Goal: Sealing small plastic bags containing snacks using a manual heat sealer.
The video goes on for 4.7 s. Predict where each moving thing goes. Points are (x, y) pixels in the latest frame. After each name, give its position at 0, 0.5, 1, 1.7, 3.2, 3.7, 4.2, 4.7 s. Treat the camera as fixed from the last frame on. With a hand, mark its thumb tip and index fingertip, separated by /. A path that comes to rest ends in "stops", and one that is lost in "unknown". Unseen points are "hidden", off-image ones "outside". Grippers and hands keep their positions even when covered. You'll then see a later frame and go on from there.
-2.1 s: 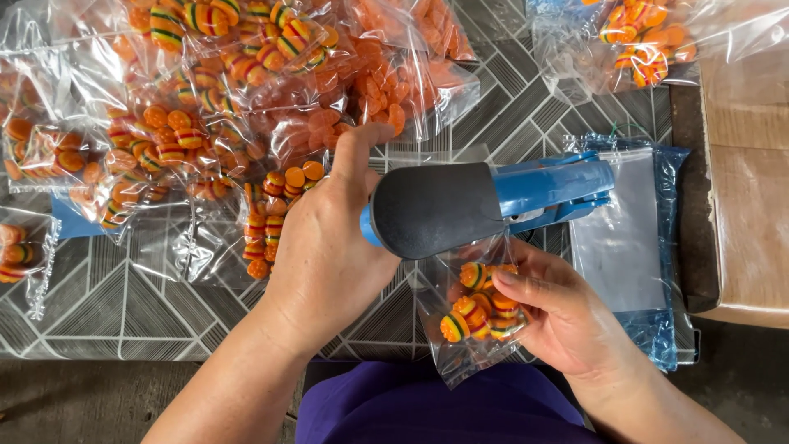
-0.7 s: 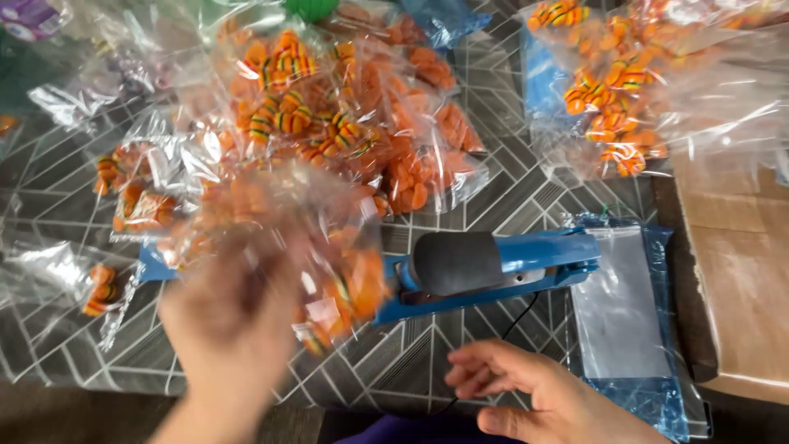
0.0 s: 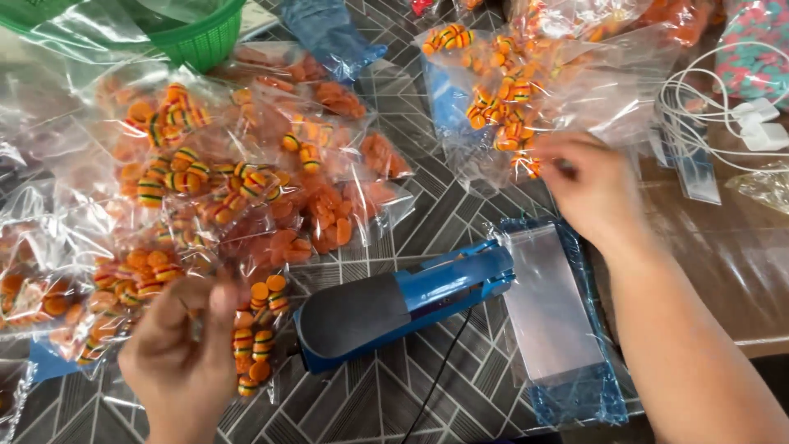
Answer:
clear bag of burger gummies: (450, 41) (456, 50) outside (398, 381) (402, 396) (378, 396) (384, 360) (395, 357)
left hand: (220, 283)/(233, 304) (212, 369)/(195, 342) outside/(469, 425) (375, 394)/(415, 365) (368, 406)/(406, 355) (408, 416)/(403, 368) (414, 382)/(412, 343) (414, 384)/(412, 338)
right hand: (541, 168)/(531, 149) (484, 32)/(474, 42) outside (440, 365)/(434, 367) (430, 332)/(445, 313) (402, 436)/(386, 388) (378, 383)/(390, 304) (459, 399)/(404, 360)

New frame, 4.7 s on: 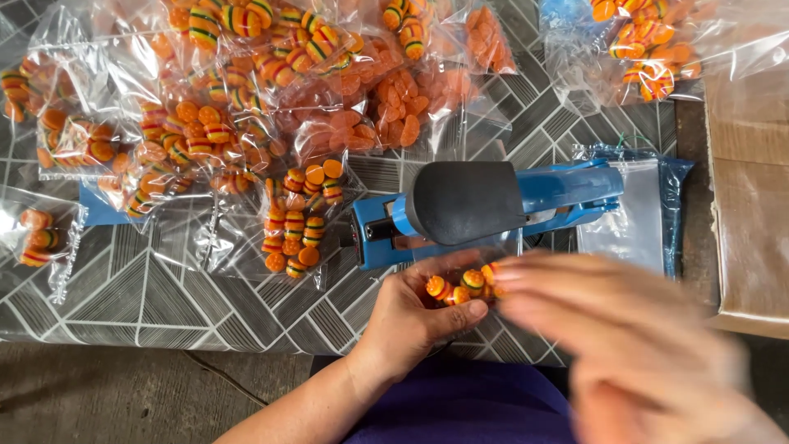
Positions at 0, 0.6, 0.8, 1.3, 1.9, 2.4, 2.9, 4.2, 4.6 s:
blue heat sealer with black handle: (496, 206) (482, 216) (477, 216) (474, 217) (474, 221) (474, 222) (476, 219) (499, 210) (499, 210)
right hand: (584, 342)/(515, 285) (483, 155)/(442, 90) (463, 161)/(437, 94) (448, 159)/(433, 99) (429, 154)/(428, 108) (431, 156)/(428, 116) (425, 168)/(432, 122) (524, 309)/(517, 291) (500, 273)/(493, 230)

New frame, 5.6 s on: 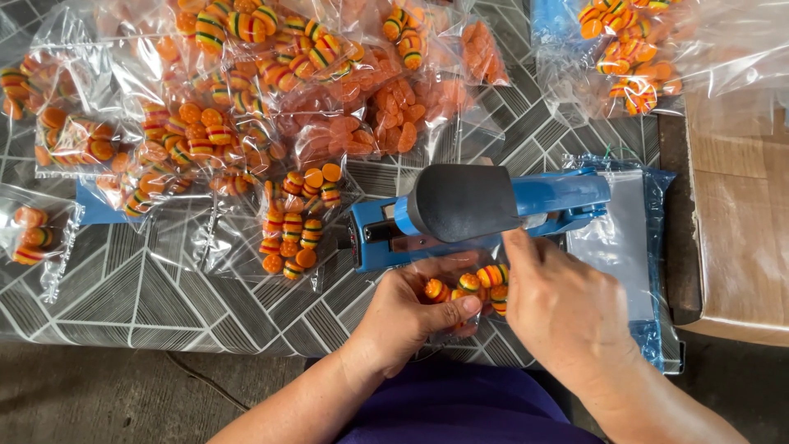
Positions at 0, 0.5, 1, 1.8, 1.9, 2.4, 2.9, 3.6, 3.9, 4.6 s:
clear bag of burger gummies: (466, 281) (436, 292) (472, 287) (485, 294) (487, 294) (474, 293) (487, 299) (490, 302) (489, 301) (482, 302)
left hand: (477, 305)/(477, 261) (471, 328)/(469, 288) (479, 324)/(484, 262) (482, 310)/(474, 259) (482, 309)/(473, 256) (491, 325)/(466, 255) (446, 302)/(418, 244) (459, 289)/(449, 281) (461, 288)/(460, 264) (412, 244)/(405, 253)
right hand: (526, 264)/(517, 240) (453, 277)/(421, 235) (527, 265)/(514, 236) (553, 259)/(529, 223) (550, 258)/(521, 221) (507, 285)/(483, 255) (517, 283)/(486, 255) stops

